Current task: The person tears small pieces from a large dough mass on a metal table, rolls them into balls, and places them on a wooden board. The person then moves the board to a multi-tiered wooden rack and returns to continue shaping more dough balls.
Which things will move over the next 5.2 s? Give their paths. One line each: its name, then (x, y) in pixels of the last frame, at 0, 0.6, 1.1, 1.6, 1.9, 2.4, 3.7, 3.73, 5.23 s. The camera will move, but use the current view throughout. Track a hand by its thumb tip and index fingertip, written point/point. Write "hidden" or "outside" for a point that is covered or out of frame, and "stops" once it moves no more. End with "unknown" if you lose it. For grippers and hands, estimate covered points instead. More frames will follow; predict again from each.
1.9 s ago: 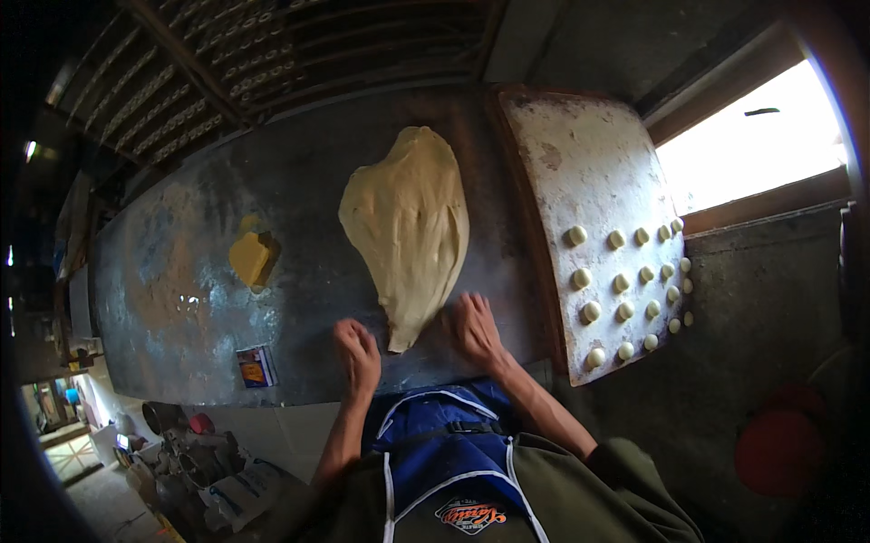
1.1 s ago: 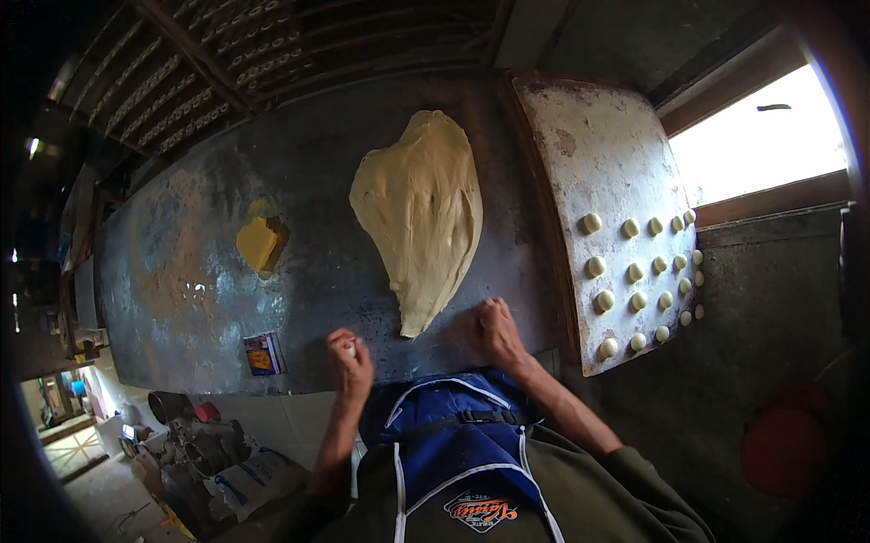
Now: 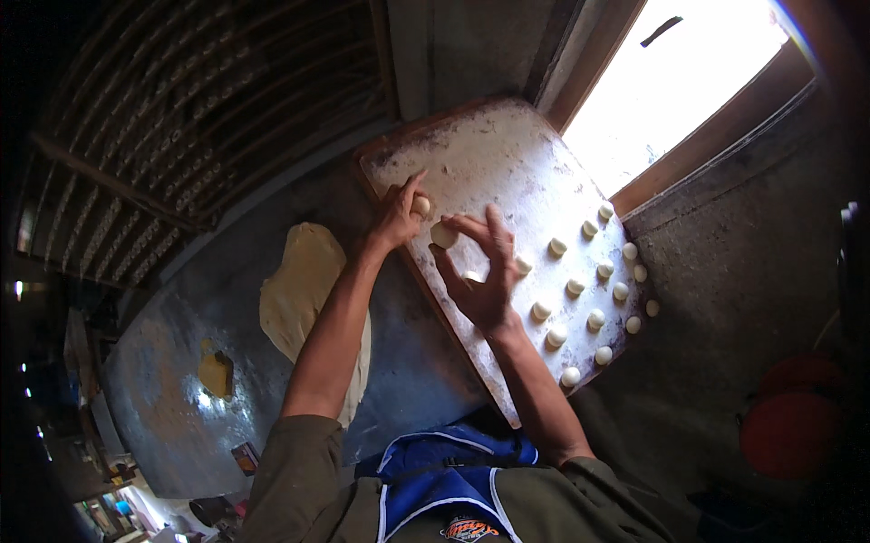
large dough mass: (307, 301) (307, 301) (325, 319) (318, 329) (334, 314) stops
small dough ball: (444, 233) (456, 248) stops
small dough ball: hidden hidden hidden hidden (368, 432) (313, 426) (341, 426) (341, 431) (490, 184)
small dough ball: hidden hidden hidden hidden (320, 407) (453, 377) (426, 390) (435, 396) (516, 232)
left hand: (416, 213)/(424, 169) (355, 419)/(334, 400) (348, 428)/(368, 426) (360, 393)/(376, 397) (376, 440)/(374, 437) (306, 412)/(286, 401) (340, 412)/(329, 416) (336, 414)/(324, 417) (490, 194)/(497, 143)
right hand: (439, 250)/(494, 205) (431, 398)/(431, 361) (368, 404)/(378, 409) (358, 465)/(342, 428) (310, 426)/(288, 384) (430, 371)/(424, 351) (402, 395)/(409, 384) (413, 393)/(418, 382) (511, 242)/(577, 199)

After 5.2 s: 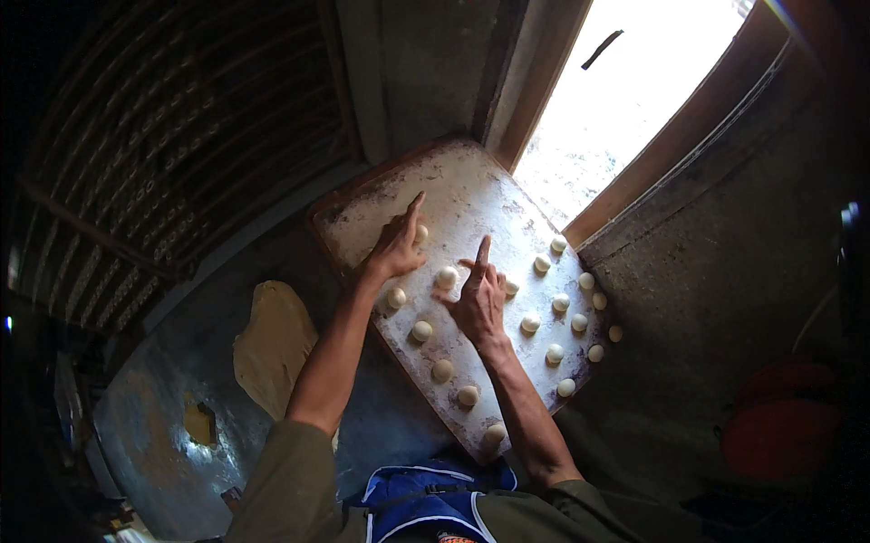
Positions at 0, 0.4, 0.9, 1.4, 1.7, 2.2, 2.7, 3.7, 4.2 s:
large dough mass: (275, 350) (275, 350) (293, 369) stops
small dough ball: hidden hidden hidden hidden hidden (309, 473) (323, 468) (294, 446) (298, 472)
small dough ball: hidden hidden hidden (382, 512) (302, 452) (401, 421) (424, 424) (386, 393) (389, 427)
left hand: (420, 245)/(419, 195) (294, 455)/(273, 441) (355, 481)/(347, 473) (336, 431)/(344, 441) (349, 465)/(351, 462) (311, 479)/(307, 475) (319, 451)/(305, 453) (299, 445)/(288, 448) (303, 471)/(295, 467)
right hand: (442, 291)/(497, 241) (435, 380)/(477, 334) (336, 439)/(334, 454) (361, 514)/(359, 505) (292, 464)/(299, 461) (380, 431)/(376, 411) (410, 422)/(416, 406) (372, 416)/(376, 408) (374, 426)/(376, 421)

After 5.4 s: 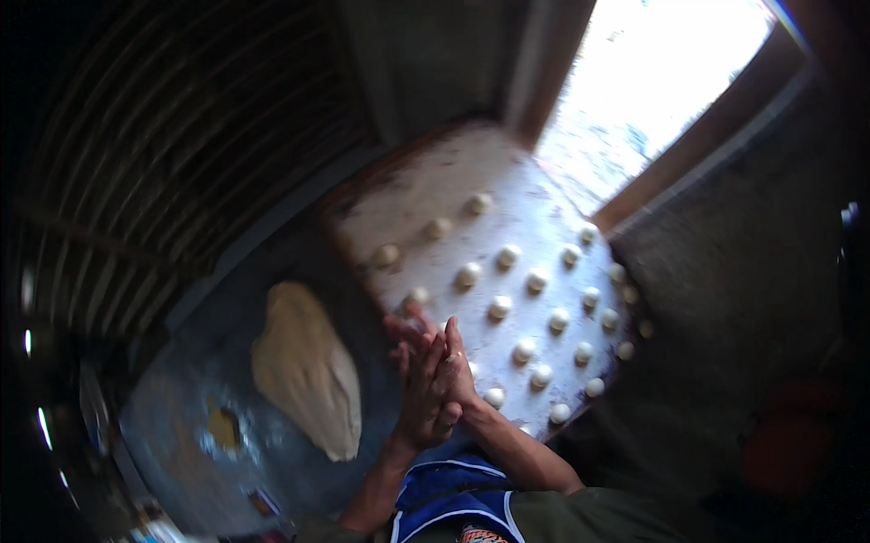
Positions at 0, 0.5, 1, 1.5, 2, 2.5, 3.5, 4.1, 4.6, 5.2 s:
large dough mass: (307, 367) (307, 367) (307, 367) (323, 358) (320, 365) stops
small dough ball: hidden hidden hidden hidden hidden hidden (324, 491) (300, 460) (315, 444) (304, 462)
small dough ball: hidden hidden hidden hidden hidden hidden (427, 444) (442, 416) (403, 401) (437, 418)
left hand: (448, 395)/(438, 343) (248, 405)/(217, 393) (289, 492)/(273, 447) (300, 458)/(317, 458) (352, 458)/(371, 463) (370, 428)/(380, 442) (322, 487)/(316, 483) (302, 451)/(292, 453) (320, 441)/(310, 442) (308, 450)/(301, 451)
right hand: (462, 322)/(418, 316) (442, 398)/(396, 402) (331, 460)/(312, 434) (345, 453)/(363, 436) (372, 462)/(377, 452) (386, 470)/(398, 470) (407, 449)/(402, 435) (421, 423)/(419, 409) (395, 412)/(394, 394) (419, 429)/(419, 414)

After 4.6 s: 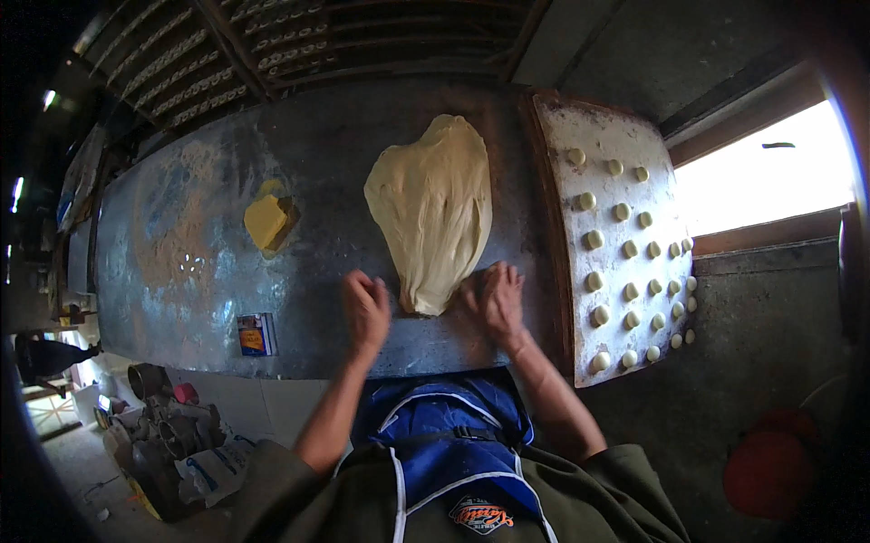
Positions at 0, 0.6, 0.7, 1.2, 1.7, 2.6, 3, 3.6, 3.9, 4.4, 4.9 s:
small dough ball: (367, 296) (340, 312) (341, 283) (334, 326) (427, 288) (664, 187) stops
small dough ball: (492, 292) (511, 324) (513, 284) (486, 324) (506, 323) (669, 221) stops
small dough ball: hidden hidden hidden hidden hidden hidden hidden hidden hidden (456, 318) (478, 334)
left hand: (378, 295)/(368, 290) (357, 299)/(352, 296) (351, 284)/(345, 280) (346, 319)/(338, 313) (425, 307)/(441, 300) (469, 248)/(468, 217) (419, 307)/(422, 285) (449, 281)/(449, 301) (421, 320)/(427, 316) (394, 348)/(396, 328) (381, 307)/(366, 301)
right hand: (479, 298)/(494, 278) (488, 327)/(497, 312) (490, 298)/(500, 288) (488, 314)/(492, 308) (505, 340)/(502, 322) (664, 293)/(689, 286) (482, 316)/(471, 312) (437, 351)/(441, 352) (403, 340)/(397, 322) (443, 325)/(435, 302) (466, 324)/(480, 309)

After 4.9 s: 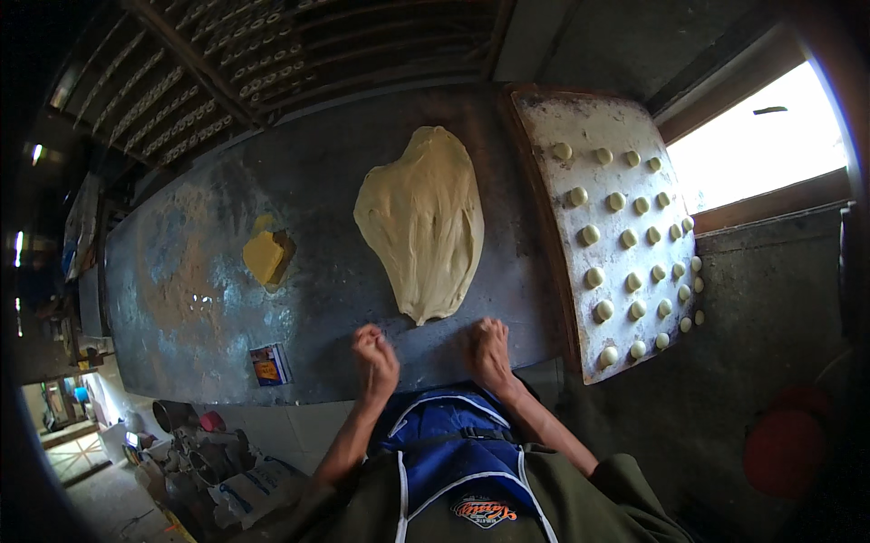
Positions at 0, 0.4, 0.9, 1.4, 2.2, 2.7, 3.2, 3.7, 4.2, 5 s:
small dough ball: (374, 346) (378, 353) (331, 328) (346, 342) (413, 294) (653, 160) (666, 162) stops
small dough ball: (483, 339) (496, 333) (528, 307) (490, 304) (509, 325) (713, 191) (676, 196) stops
small dough ball: hidden hidden hidden hidden hidden hidden hidden hidden (467, 409) (511, 347)
left hand: (383, 328)/(368, 324) (384, 340)/(370, 336) (350, 324)/(342, 321) (344, 330)/(336, 329) (412, 314)/(429, 304) (654, 165)/(672, 144) (536, 295)/(519, 276) (461, 334)/(452, 315) (459, 301)/(464, 315) (352, 359)/(343, 352)
right hand: (469, 332)/(480, 316) (484, 332)/(493, 319) (500, 311)/(512, 296) (484, 302)/(494, 288) (509, 342)/(507, 330) (704, 196)/(751, 204) (570, 294)/(592, 252) (461, 303)/(437, 319) (451, 406)/(447, 392) (505, 334)/(505, 307)

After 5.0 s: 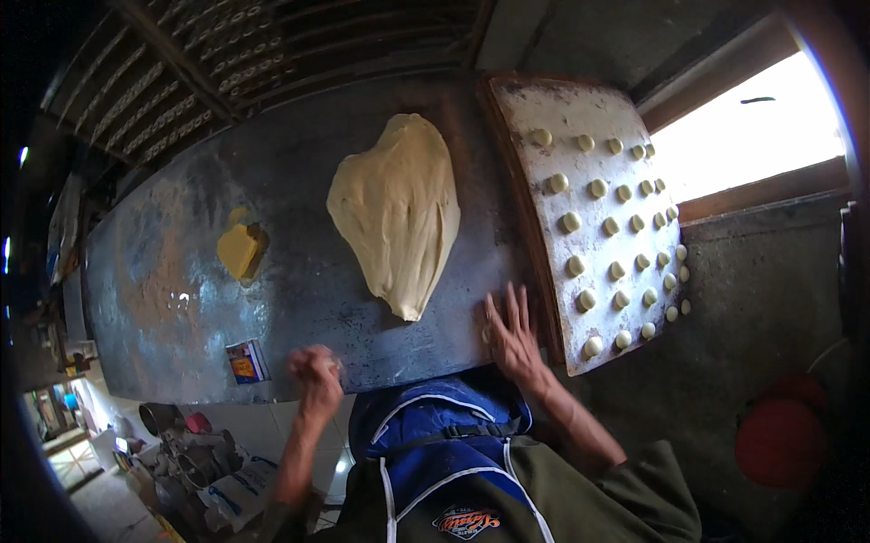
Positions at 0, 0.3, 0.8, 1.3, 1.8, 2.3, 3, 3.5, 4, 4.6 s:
small dough ball: (326, 367) (352, 336) (328, 318) (327, 304) (324, 338) (491, 146) (526, 91) stops
small dough ball: (491, 334) (454, 329) (503, 305) (473, 275) (477, 322) (522, 247) (567, 99) stops
small dough ball: hidden hidden hidden hidden hidden hidden hidden hidden (451, 369) (338, 300)
left hand: (328, 348)/(319, 340) (356, 317)/(343, 314) (341, 305)/(331, 302) (340, 301)/(331, 301) (330, 342)/(325, 327) (483, 160)/(504, 129) (385, 303)/(359, 285) (423, 332)/(419, 310) (435, 295)/(442, 308) (410, 370)/(401, 370)
right hand: (485, 321)/(485, 292) (444, 320)/(453, 303) (478, 300)/(488, 291) (460, 281)/(467, 273) (462, 314)/(469, 308) (530, 254)/(535, 233) (603, 220)/(636, 192) (425, 304)/(410, 313) (436, 372)/(438, 367) (339, 291)/(345, 309)

